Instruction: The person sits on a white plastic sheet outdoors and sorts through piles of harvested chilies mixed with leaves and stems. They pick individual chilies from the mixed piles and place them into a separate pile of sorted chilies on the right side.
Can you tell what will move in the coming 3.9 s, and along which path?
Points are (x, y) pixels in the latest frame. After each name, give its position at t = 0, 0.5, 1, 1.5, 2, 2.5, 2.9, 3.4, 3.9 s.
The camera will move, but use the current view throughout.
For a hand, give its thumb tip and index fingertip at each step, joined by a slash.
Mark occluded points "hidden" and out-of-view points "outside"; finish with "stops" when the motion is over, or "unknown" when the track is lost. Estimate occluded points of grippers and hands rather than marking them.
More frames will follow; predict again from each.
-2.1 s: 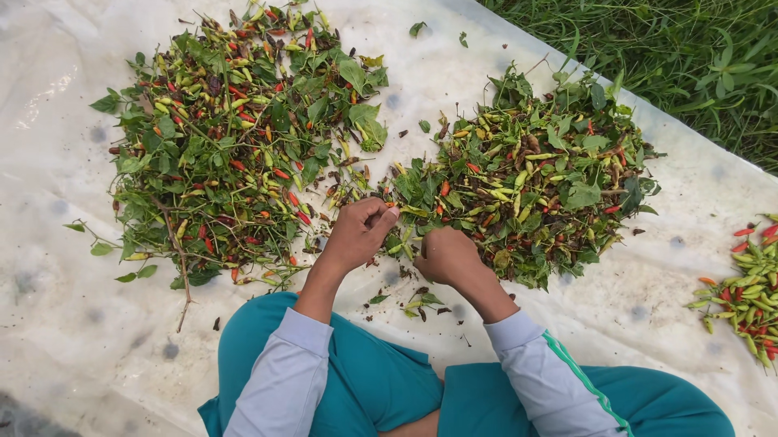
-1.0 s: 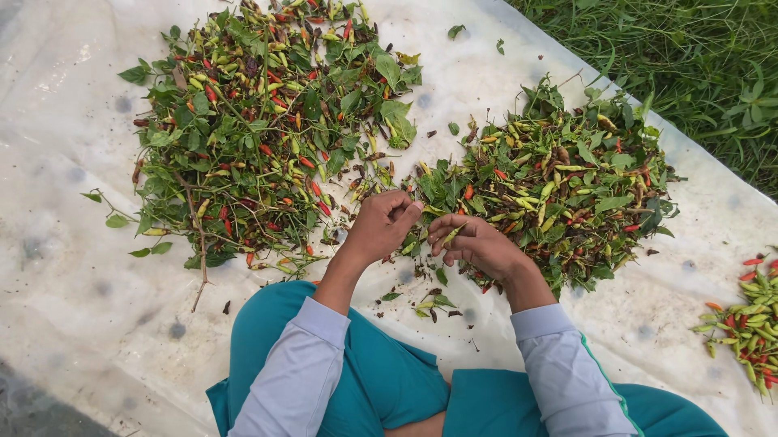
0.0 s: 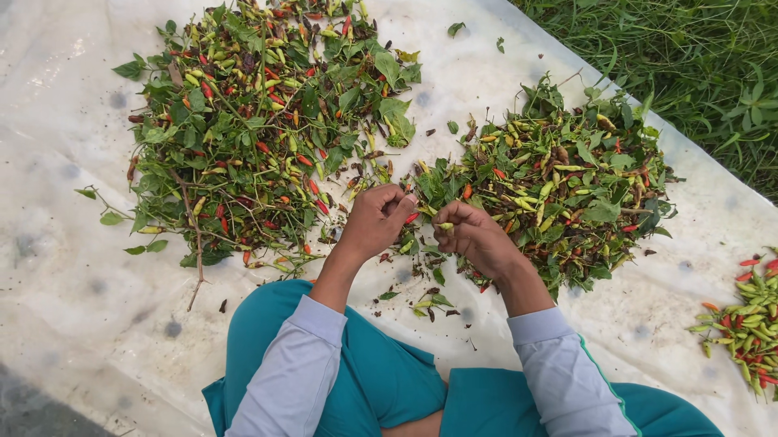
handful of red and green chilies: (445, 226) (453, 226) (462, 225) (429, 224) (453, 221) hidden hidden hidden (543, 198)
left hand: (410, 197)/(404, 215) (408, 195)/(403, 215) (406, 192)/(399, 212) (399, 189)/(396, 209) (378, 174)/(380, 196) stops
right hand: (448, 234)/(439, 222) (401, 259)/(403, 249) (457, 203)/(454, 211) (411, 223)/(409, 221) (445, 201)/(443, 204) (413, 225)/(414, 213) (446, 214)/(452, 195) (451, 202)/(452, 203) (572, 178)/(537, 172)

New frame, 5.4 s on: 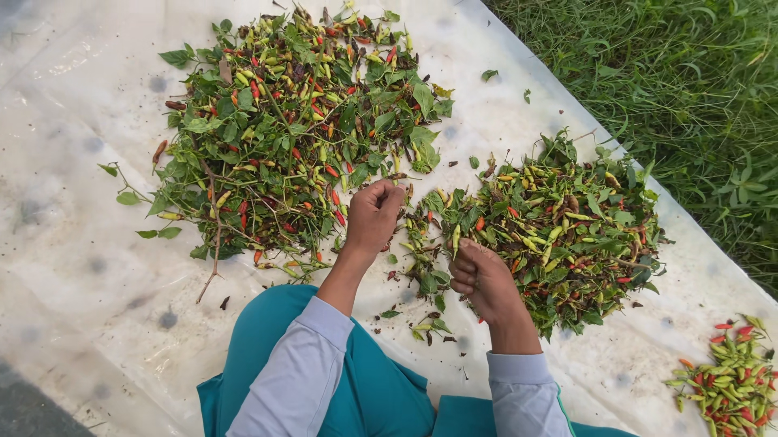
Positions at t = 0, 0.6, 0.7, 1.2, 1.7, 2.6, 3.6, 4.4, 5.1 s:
handful of red and green chilies: (457, 240) (462, 269) (455, 273) (470, 275) (465, 264) (457, 246) (682, 351) (652, 324) (629, 303)
left hand: (400, 188)/(400, 206) (398, 191)/(398, 209) (399, 191)/(398, 210) (398, 190)/(398, 209) (399, 191)/(399, 209) (395, 189)/(385, 212) (405, 250)/(401, 273) (428, 269)/(427, 290) (423, 272)/(423, 288)
right hand: (459, 245)/(446, 245) (435, 261)/(431, 265) (428, 266)/(426, 267) (479, 273)/(464, 266) (406, 252)/(419, 246) (444, 239)/(435, 261) (734, 416)/(714, 395) (640, 316)/(637, 300) (711, 341)/(695, 324)

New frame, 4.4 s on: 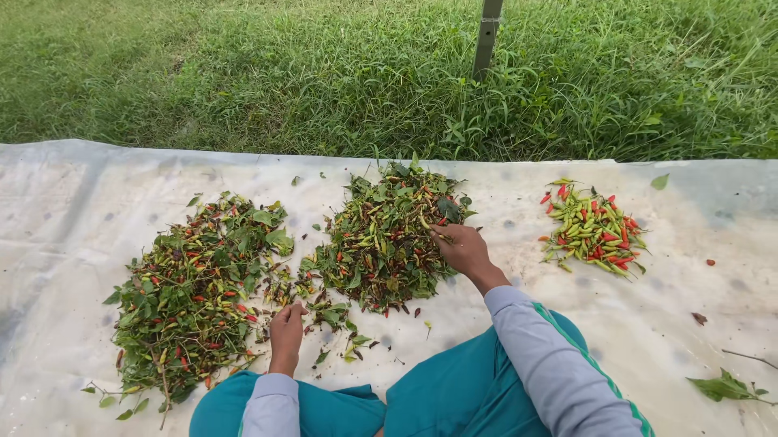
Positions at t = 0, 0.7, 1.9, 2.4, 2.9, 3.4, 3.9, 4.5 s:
handful of red and green chilies: (483, 233) (469, 233) (543, 206) (603, 195) (583, 221) stops
left hand: (299, 303)/(307, 316) (299, 308)/(306, 317) (298, 311)/(303, 319) (293, 305)/(298, 314) (206, 350)/(210, 362) (213, 345)/(211, 354) (205, 319)/(213, 323) (203, 320)/(213, 323)
right hand: (432, 233)/(429, 227) (472, 215)/(462, 213) (519, 206)/(516, 209) (583, 198)/(609, 181) (498, 259)/(505, 254) (353, 367)/(342, 342) (322, 339)/(321, 307) (310, 326)/(313, 299)

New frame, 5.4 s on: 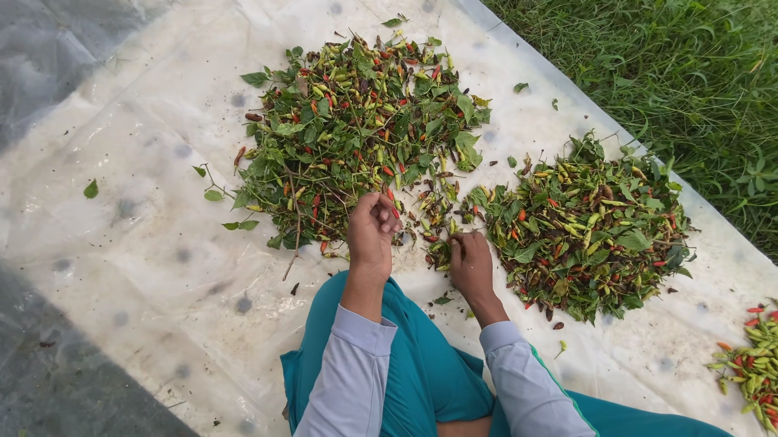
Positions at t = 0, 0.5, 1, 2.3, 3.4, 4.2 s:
left hand: (377, 195)/(387, 205) (365, 192)/(378, 202) (346, 190)/(360, 200) (341, 190)/(354, 199) (339, 196)/(352, 203) (343, 191)/(356, 199)
right hand: (453, 240)/(451, 241) (417, 198)/(445, 200) (457, 221)/(460, 212) (464, 239)/(459, 233) (634, 271)/(633, 268) (398, 216)/(401, 195)

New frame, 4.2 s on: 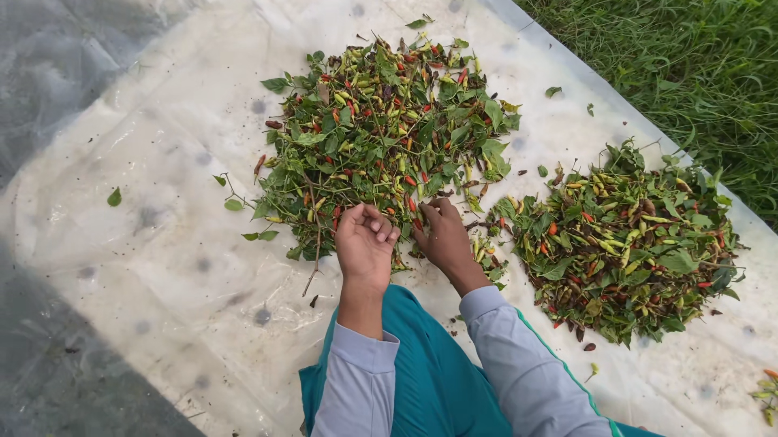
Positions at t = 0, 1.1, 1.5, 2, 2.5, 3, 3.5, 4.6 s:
handful of leaf scraps and spoiled chilies: (485, 255) (485, 255) (485, 255) (467, 249) (485, 236) (715, 234) hidden hidden
right hand: (417, 228)/(421, 207) (444, 251)/(445, 237) (503, 272)/(490, 258) (423, 276)/(455, 239) (476, 243)/(474, 237) (703, 225)/(708, 214) (506, 237)/(522, 213) (637, 217)/(643, 210)

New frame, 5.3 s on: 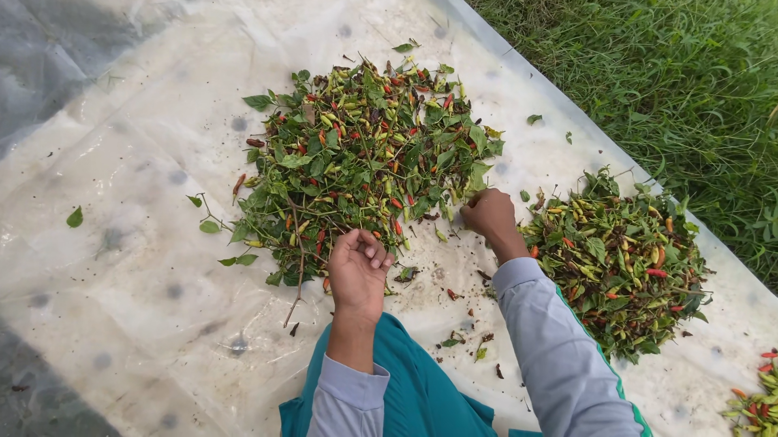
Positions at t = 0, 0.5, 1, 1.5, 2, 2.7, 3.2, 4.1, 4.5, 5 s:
large light green leaf: (477, 178) (473, 170) (467, 204) (470, 204) (456, 242) (456, 242) (456, 242) hidden hidden hidden
clump of green leaves and chilies: (455, 151) (455, 151) (455, 151) (455, 151) (455, 151) (455, 151) (440, 143) (496, 305) (503, 311) (485, 303)
left hand: (355, 231)/(369, 241) (355, 231)/(369, 241) (357, 229)/(369, 239) (356, 229)/(370, 240) (355, 231)/(368, 240) (346, 234)/(359, 241) (353, 223)/(369, 234) (456, 266)/(456, 279) (484, 290)/(485, 295) (465, 269)/(466, 265)
right hand: (466, 210)/(467, 211) (461, 181)/(474, 183) (486, 219)/(480, 208) (460, 218)/(489, 202) (471, 275)/(470, 264) (538, 234)/(553, 216) (417, 155)/(444, 120) (531, 359)/(527, 335) (508, 350)/(504, 327) (494, 330)/(491, 309)

